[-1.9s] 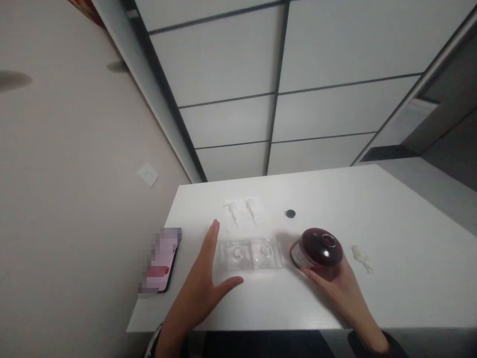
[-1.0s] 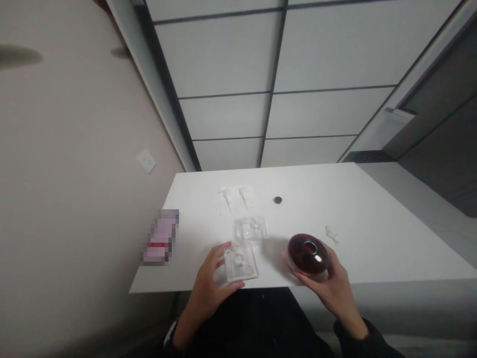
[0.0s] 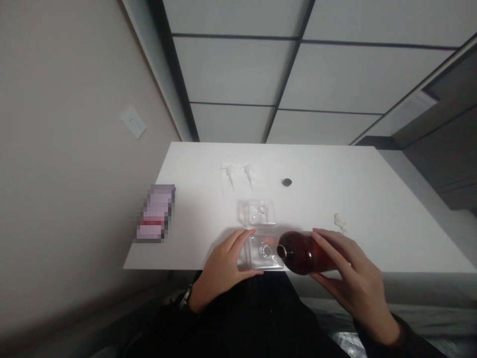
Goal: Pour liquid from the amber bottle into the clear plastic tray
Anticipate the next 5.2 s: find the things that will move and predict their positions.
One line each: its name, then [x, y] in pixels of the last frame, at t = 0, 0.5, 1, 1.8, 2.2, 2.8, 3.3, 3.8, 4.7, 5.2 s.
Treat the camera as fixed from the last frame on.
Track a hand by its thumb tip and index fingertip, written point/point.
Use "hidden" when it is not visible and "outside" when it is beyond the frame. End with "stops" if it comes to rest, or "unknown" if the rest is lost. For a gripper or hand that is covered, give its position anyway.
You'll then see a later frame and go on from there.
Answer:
amber bottle: [309, 253] [309, 249] [310, 250] [312, 248] [312, 247] [315, 247] [316, 246] [318, 246] [319, 246] [323, 246]
right hand: [309, 256]/[316, 233] [313, 251]/[313, 232] [316, 250]/[314, 233] [318, 248]/[315, 232] [320, 248]/[316, 232] [321, 248]/[317, 233] [323, 248]/[319, 234] [323, 247]/[319, 234] [324, 247]/[318, 234] [327, 247]/[321, 235]

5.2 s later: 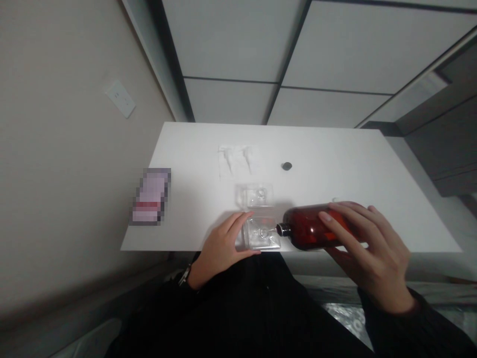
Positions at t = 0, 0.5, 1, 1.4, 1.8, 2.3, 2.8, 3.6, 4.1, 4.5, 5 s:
amber bottle: [323, 226] [325, 226] [326, 224] [328, 223] [331, 223] [333, 222] [335, 223] [335, 223] [337, 222] [339, 221] [343, 220]
right hand: [327, 227]/[324, 214] [327, 226]/[324, 214] [329, 227]/[323, 215] [333, 228]/[324, 215] [333, 226]/[326, 216] [336, 226]/[329, 215] [336, 226]/[331, 215] [339, 225]/[328, 216] [341, 224]/[328, 216] [341, 222]/[330, 215] [343, 220]/[336, 215]

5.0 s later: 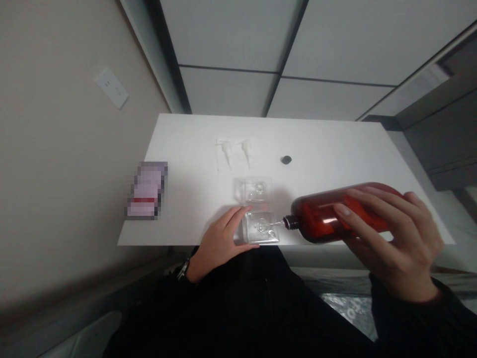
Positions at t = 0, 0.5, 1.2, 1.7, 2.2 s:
amber bottle: [345, 213] [348, 211] [349, 211] [333, 214] [330, 201]
left hand: [259, 246]/[254, 207] [259, 246]/[253, 207] [259, 246]/[253, 207] [258, 246]/[254, 208] [247, 243]/[245, 211]
right hand: [344, 213]/[339, 208] [348, 211]/[338, 208] [347, 213]/[340, 208] [332, 216]/[337, 199] [308, 213]/[337, 189]

